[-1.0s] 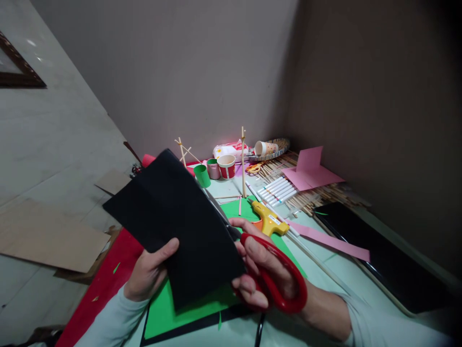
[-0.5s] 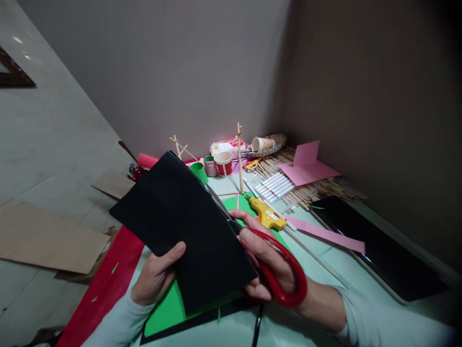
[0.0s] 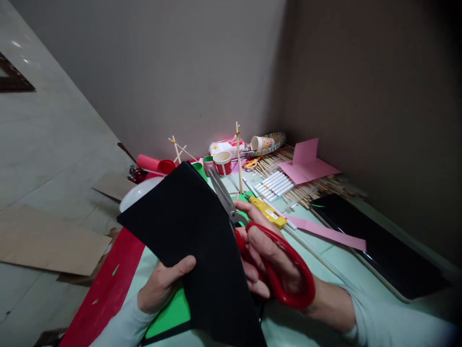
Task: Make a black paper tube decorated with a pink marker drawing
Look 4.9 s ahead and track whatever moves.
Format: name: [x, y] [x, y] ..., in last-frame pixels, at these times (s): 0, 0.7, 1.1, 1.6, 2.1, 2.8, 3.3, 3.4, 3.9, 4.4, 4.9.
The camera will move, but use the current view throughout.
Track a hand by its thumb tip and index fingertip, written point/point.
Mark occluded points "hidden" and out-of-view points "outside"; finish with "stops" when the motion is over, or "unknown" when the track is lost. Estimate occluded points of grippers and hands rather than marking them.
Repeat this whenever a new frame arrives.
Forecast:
red-handled scissors: [249, 231] [298, 209] [313, 214] [342, 271] [316, 252] [341, 251] stops
folded black paper sheet: [196, 241] [177, 233] [187, 239] [190, 254] [193, 237] [184, 252] [167, 263] [166, 273] [178, 279] [134, 256] [174, 255]
flat black paper sheet: hidden [183, 239] [194, 246] [194, 260] [198, 238] [192, 251] [184, 220] stops
left hand: [190, 250]/[194, 237] [177, 235]/[175, 216] [184, 238]/[185, 230] [183, 252]/[189, 231] [182, 221]/[190, 215] [164, 228]/[178, 210] [114, 259]/[118, 258] [117, 285]/[129, 287] [129, 323]/[163, 294] [97, 271]/[101, 259] [146, 259]/[148, 236]
right hand: [247, 224]/[226, 211] [298, 205]/[291, 198] [321, 216]/[321, 215] [338, 278]/[325, 259] [327, 264]/[316, 247] unknown

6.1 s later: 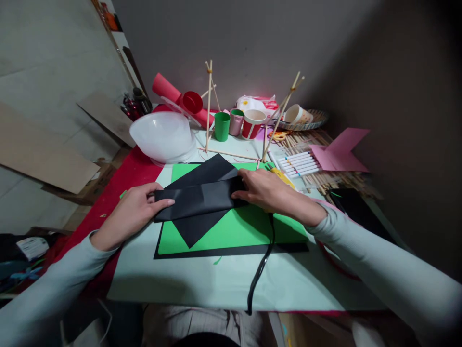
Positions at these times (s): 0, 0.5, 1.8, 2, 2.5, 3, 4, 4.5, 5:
folded black paper sheet: [201, 200] [201, 201] [265, 214] [270, 211] [272, 212] [273, 218] [200, 232] [193, 220] [180, 207]
left hand: [177, 201]/[165, 200] [178, 201]/[170, 191] [262, 214]/[254, 190] [262, 216]/[256, 199] [287, 244]/[269, 237] [267, 259]/[253, 272] [196, 203]/[204, 197] [193, 202]/[195, 193] [177, 193]/[178, 205]
right hand: [234, 194]/[240, 186] [235, 196]/[233, 182] [298, 154]/[274, 162] [313, 150]/[278, 157] [316, 138]/[269, 154] [350, 118]/[278, 143] [220, 181]/[219, 206] [214, 194]/[222, 220] [203, 208]/[218, 233]

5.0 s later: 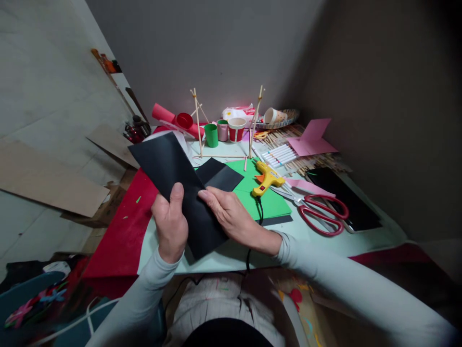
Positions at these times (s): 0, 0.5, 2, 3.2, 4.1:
folded black paper sheet: [183, 191] [184, 186] [195, 190] [207, 211] [203, 194]
left hand: [180, 181]/[182, 193] [182, 174]/[184, 173] [213, 169]/[205, 163] [189, 182]/[189, 197] [160, 123]/[163, 140]
right hand: [199, 189]/[212, 206] [205, 193]/[221, 207] [219, 195]/[224, 212] [219, 206]/[227, 218] [221, 188]/[241, 202]

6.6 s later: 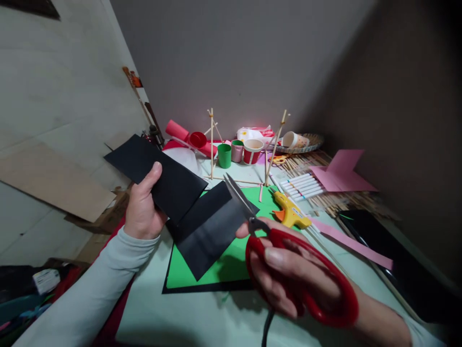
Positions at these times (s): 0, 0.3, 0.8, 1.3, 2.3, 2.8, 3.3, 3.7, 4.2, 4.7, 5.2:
red-handled scissors: [274, 251] [269, 266] [271, 260] [271, 258] [270, 262] [270, 259] [270, 260] [269, 257] [272, 255] [272, 255] [275, 258]
folded black paper sheet: [159, 179] [160, 178] [168, 181] [168, 182] [183, 190] [194, 196] [197, 202] [205, 207] [207, 208] stops
left hand: [163, 163]/[167, 159] [164, 164]/[166, 157] [169, 168]/[176, 162] [171, 169]/[177, 163] [196, 176]/[194, 174] [202, 182]/[199, 180] [206, 186]/[203, 185] [220, 195]/[211, 191] [221, 196]/[212, 190] [221, 198]/[213, 194] [223, 198]/[213, 194]
right hand: [265, 251]/[237, 243] [271, 264]/[239, 266] [273, 247]/[247, 270] [270, 243]/[246, 267] [265, 240]/[250, 260] [267, 238]/[250, 248] [265, 236]/[246, 239] [269, 236]/[243, 235] [271, 234]/[244, 231] [272, 233]/[242, 228] [276, 234]/[239, 222]

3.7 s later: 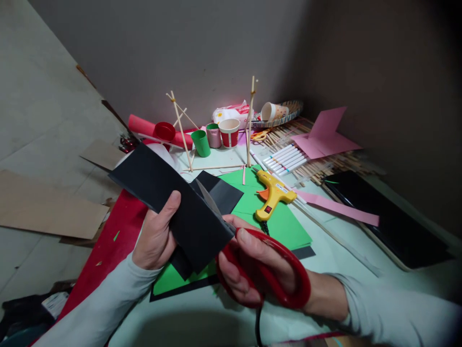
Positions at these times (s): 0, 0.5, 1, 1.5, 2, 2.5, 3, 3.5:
red-handled scissors: [244, 246] [246, 244] [246, 243] [248, 247] [241, 248] [230, 221] [249, 172] [248, 197]
folded black paper sheet: [175, 204] [177, 206] [177, 206] [177, 210] [170, 206] [174, 270] [177, 162] [144, 176]
left hand: [186, 189]/[182, 185] [188, 190]/[183, 184] [190, 191]/[185, 189] [190, 191]/[184, 188] [179, 186]/[180, 184] [204, 229]/[210, 211] [152, 182]/[175, 174] [160, 180]/[161, 171]
right hand: [237, 225]/[220, 226] [239, 222]/[221, 222] [240, 220]/[219, 219] [243, 221]/[215, 212] [236, 231]/[211, 223] [238, 216]/[216, 211] [215, 199]/[232, 162] [239, 195]/[225, 194]

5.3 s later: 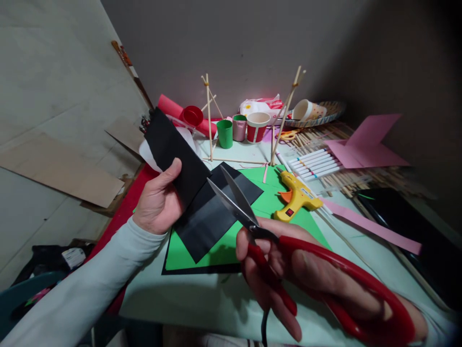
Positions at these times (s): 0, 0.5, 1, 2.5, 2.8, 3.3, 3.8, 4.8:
folded black paper sheet: [177, 159] [176, 158] [179, 158] [212, 182] [214, 185] [216, 188] stops
left hand: [178, 164]/[190, 156] [177, 163]/[189, 154] [186, 166]/[191, 162] [231, 194]/[228, 199] [235, 194]/[232, 197] [239, 197]/[235, 201] [236, 197]/[234, 196] [233, 200]/[233, 194]

